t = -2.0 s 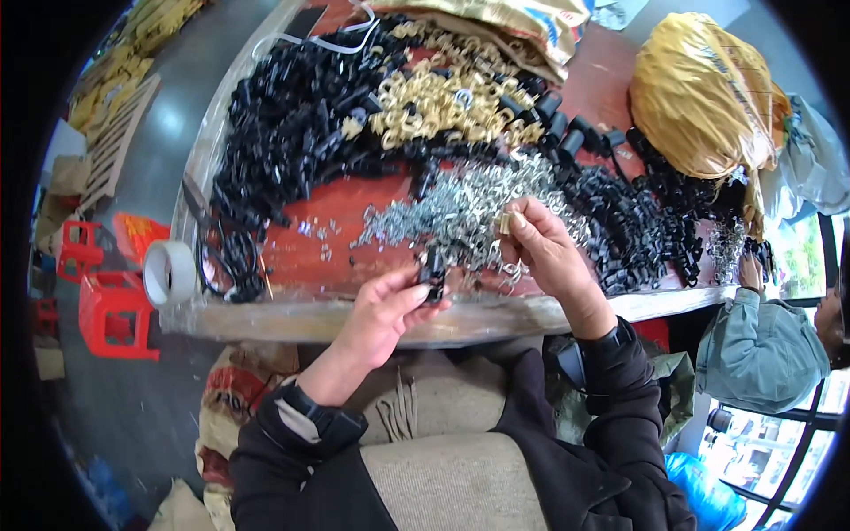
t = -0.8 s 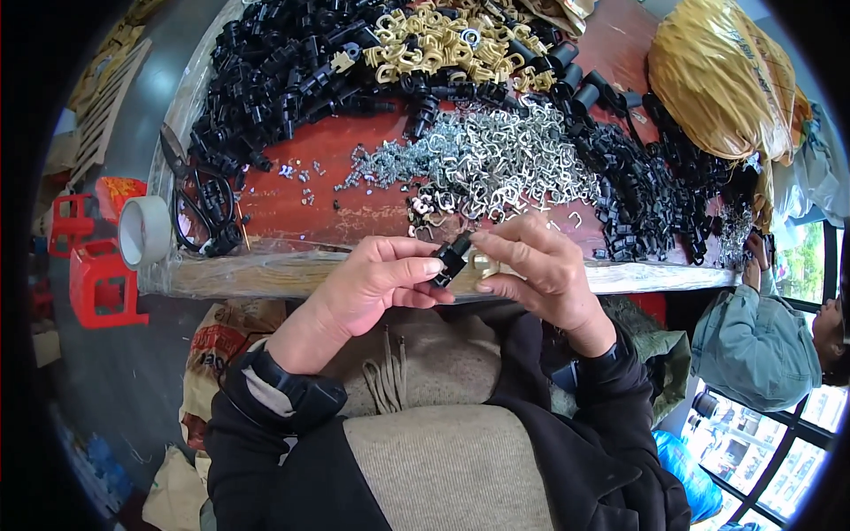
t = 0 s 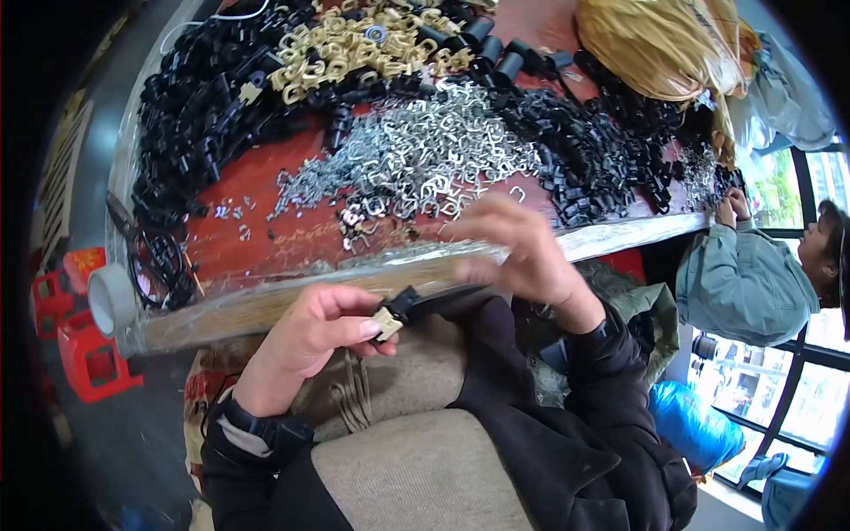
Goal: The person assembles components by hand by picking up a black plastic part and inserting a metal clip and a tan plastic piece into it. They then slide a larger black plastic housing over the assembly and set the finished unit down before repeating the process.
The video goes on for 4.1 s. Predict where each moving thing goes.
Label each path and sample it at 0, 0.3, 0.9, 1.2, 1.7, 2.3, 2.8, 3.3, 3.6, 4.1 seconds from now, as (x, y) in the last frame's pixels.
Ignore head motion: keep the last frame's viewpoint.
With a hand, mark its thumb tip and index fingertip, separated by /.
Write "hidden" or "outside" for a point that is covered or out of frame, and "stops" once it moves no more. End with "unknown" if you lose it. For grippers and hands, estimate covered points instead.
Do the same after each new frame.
black plastic core: (394, 312) (394, 284) (397, 253) (393, 241) (395, 247) (391, 255) (385, 246) (400, 239) (386, 272) (381, 277)
tan plastic clip: (385, 323) (388, 296) (394, 266) (391, 257) (386, 259) (381, 261) (375, 255) (390, 240) (385, 268) (387, 278)
small black plastic tab: hidden hidden (488, 215) (412, 253) (395, 257) (385, 263) (378, 254) hidden hidden hidden
black plastic housing with lever: (525, 56) (525, 56) (525, 56) (525, 56) (525, 56) (525, 56) (521, 62) (458, 225) (432, 259) (429, 274)
left hand: (375, 326)/(394, 318) (373, 297)/(391, 287) (378, 273)/(392, 257) (381, 265)/(389, 241) (374, 269)/(389, 254) (377, 265)/(393, 255) (369, 257)/(383, 238) (378, 241)/(388, 221) (384, 271)/(393, 255) (389, 287)/(399, 263)
right hand: (467, 266)/(461, 231) (551, 174)/(551, 161) (496, 215)/(489, 222) (415, 266)/(422, 276) (392, 263)/(400, 241) (468, 192)/(473, 166) (528, 70)/(537, 56) (476, 215)/(462, 183) (452, 276)/(424, 240) (437, 302)/(413, 283)

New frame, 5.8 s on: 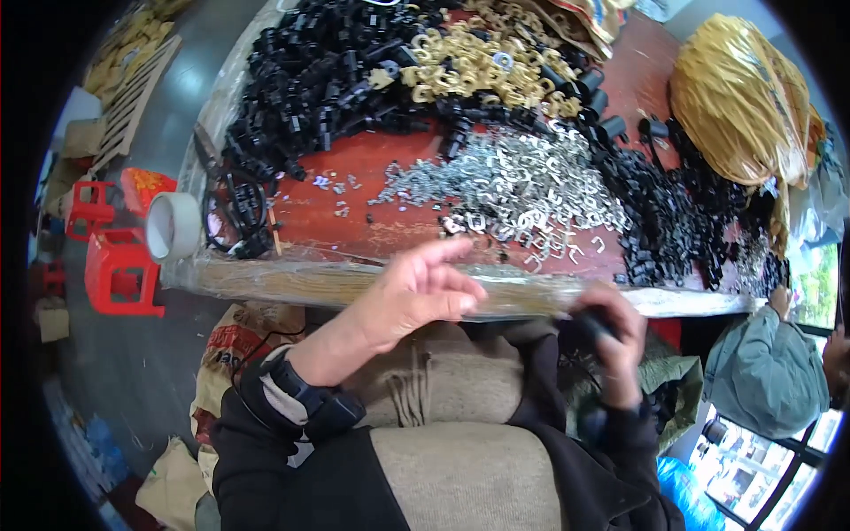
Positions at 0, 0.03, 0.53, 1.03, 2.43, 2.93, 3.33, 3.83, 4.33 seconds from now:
black plastic housing with lever: (592, 325) (613, 335) hidden hidden hidden hidden hidden hidden hidden
black plastic core: hidden hidden hidden (337, 226) (355, 208) (364, 214) (410, 226) (413, 230) (427, 230)
left hand: (462, 294)/(464, 248) (446, 282)/(446, 231) (307, 181)/(305, 151) (338, 242)/(340, 211) (372, 213)/(377, 197) (387, 211)/(385, 210) (440, 225)/(439, 217) (449, 232)/(446, 234) (455, 228)/(457, 232)
right hand: (584, 343)/(572, 305) (613, 351)/(601, 318) (651, 379)/(660, 372) (428, 210)/(428, 204) (399, 200)/(408, 200) (415, 214)/(420, 215) (454, 230)/(453, 222) (464, 235)/(458, 230) (470, 247)/(474, 243)

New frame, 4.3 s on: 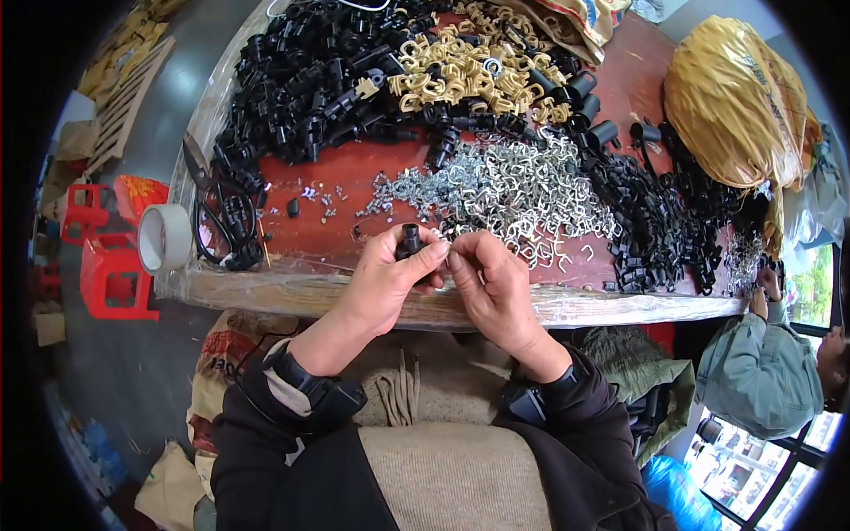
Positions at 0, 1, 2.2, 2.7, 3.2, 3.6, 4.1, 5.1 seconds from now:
black plastic core: (410, 244) (452, 274) (459, 242) (494, 206) (507, 185) (511, 207) (525, 235) (499, 190)
U-shaped metal clip: hidden hidden (530, 241) (519, 219) (520, 201) (530, 225) (528, 251) hidden
left hand: (437, 242)/(440, 245) (441, 281)/(460, 274) (436, 249)/(453, 244) (473, 207)/(486, 202) (484, 186)/(499, 184) (485, 206)/(502, 200) (507, 239)/(516, 234) (479, 193)/(493, 196)
right hand: (453, 259)/(457, 256) (458, 297)/(457, 289) (535, 223)/(531, 235) (526, 209)/(520, 224) (534, 197)/(525, 203) (540, 229)/(542, 229) (540, 255)/(548, 251) (577, 184)/(579, 176)

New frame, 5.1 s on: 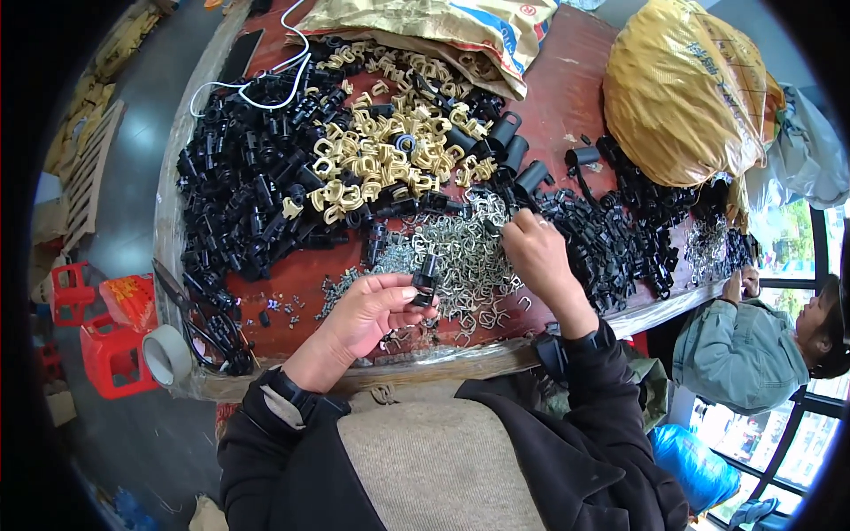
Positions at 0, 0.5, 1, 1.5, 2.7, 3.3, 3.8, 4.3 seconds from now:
black plastic core: (425, 281) (406, 280) (415, 273) (434, 277) (441, 283) (446, 296) (435, 289) (441, 301)
tan plastic clip: hidden (466, 164) (472, 228) (461, 280) (451, 296) (442, 303) (432, 297) (439, 311)
left hand: (406, 291)/(422, 284) (388, 292)/(405, 284) (397, 284)/(413, 275) (412, 290)/(426, 278) (428, 297)/(437, 284) (429, 308)/(442, 298) (421, 298)/(429, 291) (433, 309)/(440, 298)
right hand: (508, 238)/(508, 230) (483, 178)/(482, 173) (471, 237)/(467, 230) (474, 276)/(456, 263) (462, 293)/(461, 284) (451, 301)/(457, 270) (566, 283)/(570, 277) (547, 296)/(545, 301)

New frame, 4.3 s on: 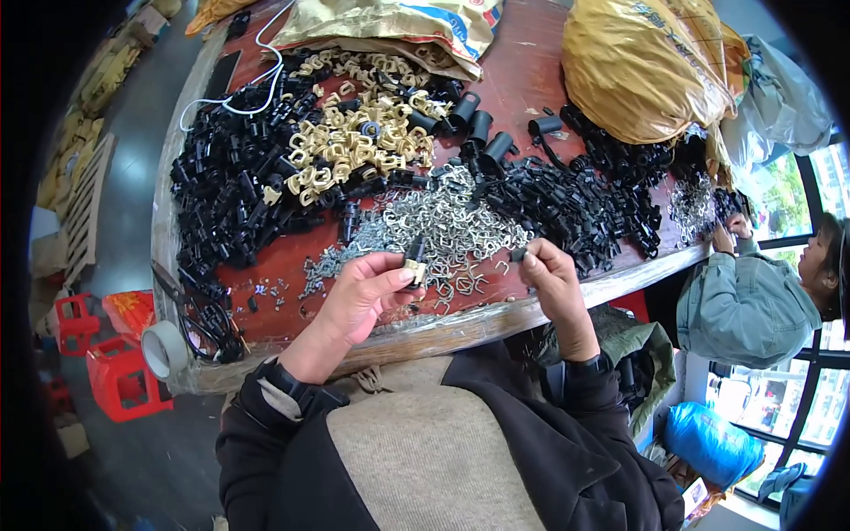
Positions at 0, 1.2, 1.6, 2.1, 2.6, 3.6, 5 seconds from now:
black plastic core: (414, 263) (413, 250) (397, 244) (410, 251) (401, 251) hidden hidden
tan plastic clip: (413, 272) (405, 258) (391, 251) (395, 250) (396, 250) hidden hidden
small black plastic tab: (518, 254) (410, 255) (396, 248) hidden hidden hidden hidden
black plastic housing with lever: (545, 126) (545, 126) (548, 122) (461, 233) (438, 246) (429, 275) hidden
left hand: (406, 270)/(414, 261) (406, 261)/(415, 254) (394, 252)/(400, 244) (394, 252)/(404, 235) (398, 252)/(406, 238) (404, 268)/(400, 235) (406, 251)/(416, 238)
right hand: (524, 256)/(524, 262) (488, 198)/(488, 175) (527, 137)/(531, 125) (480, 240)/(470, 221) (450, 263)/(445, 239) (433, 300)/(423, 239) (635, 363)/(631, 353)

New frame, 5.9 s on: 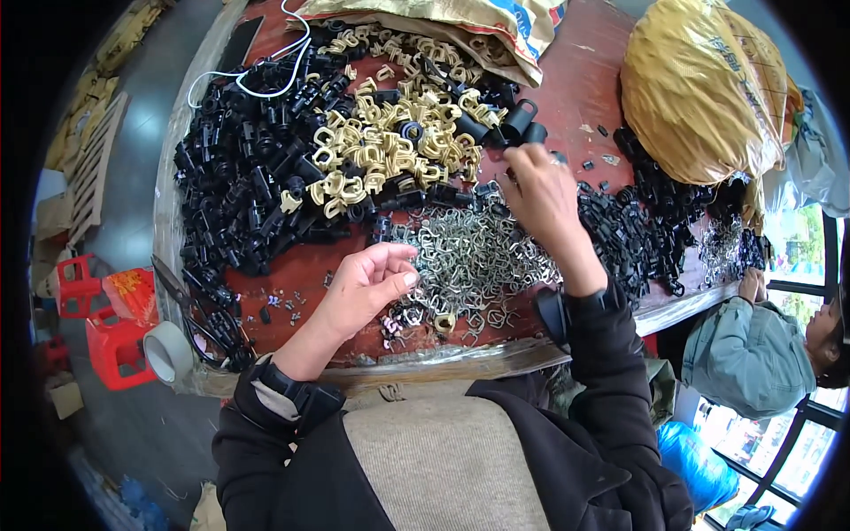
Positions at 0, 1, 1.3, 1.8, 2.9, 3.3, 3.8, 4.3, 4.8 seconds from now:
black plastic core: hidden (384, 284) (342, 285) (352, 300) (299, 320) (292, 321) (335, 339) (345, 309) (365, 314)
left hand: (411, 276)/(416, 253) (396, 292)/(391, 246) (322, 257)/(348, 240) (346, 296)/(367, 277) (283, 323)/(307, 305) (297, 332)/(306, 314) (360, 333)/(356, 327) (373, 309)/(370, 305) (349, 314)/(372, 309)
right hand: (507, 181)/(511, 166) (413, 280)/(405, 289) (452, 336)/(444, 324) (476, 304)/(473, 301) (342, 242)/(335, 234) (344, 260)/(343, 252) (366, 324)/(367, 332) (380, 305)/(372, 310) (397, 328)/(395, 325)

